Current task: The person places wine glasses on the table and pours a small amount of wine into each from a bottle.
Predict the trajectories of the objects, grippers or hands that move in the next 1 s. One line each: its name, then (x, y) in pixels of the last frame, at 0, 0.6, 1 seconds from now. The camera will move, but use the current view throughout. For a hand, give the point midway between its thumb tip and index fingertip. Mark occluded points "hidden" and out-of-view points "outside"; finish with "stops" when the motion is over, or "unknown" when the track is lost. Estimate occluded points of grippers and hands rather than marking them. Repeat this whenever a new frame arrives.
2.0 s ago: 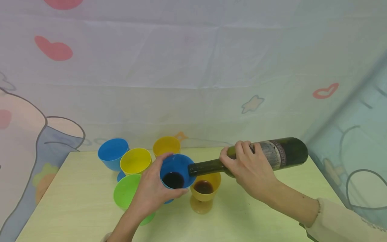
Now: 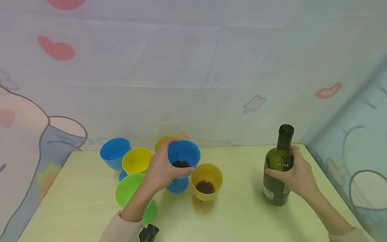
blue plastic goblet: (182, 163) (189, 156) (195, 154)
left hand: (184, 152) (190, 143) (195, 142)

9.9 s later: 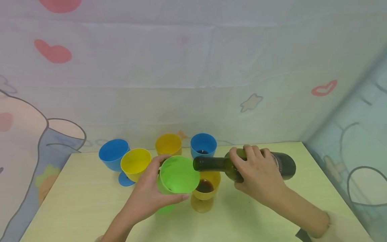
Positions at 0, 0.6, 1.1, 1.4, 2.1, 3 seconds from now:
dark green wine bottle: (249, 165) (251, 161) (253, 157) (254, 155) (257, 153) (258, 150)
right hand: (231, 164) (227, 163) (227, 156) (228, 154) stops

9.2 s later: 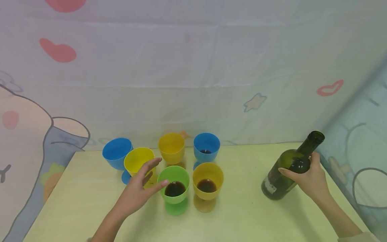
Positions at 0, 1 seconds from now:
left hand: (165, 166) (172, 139)

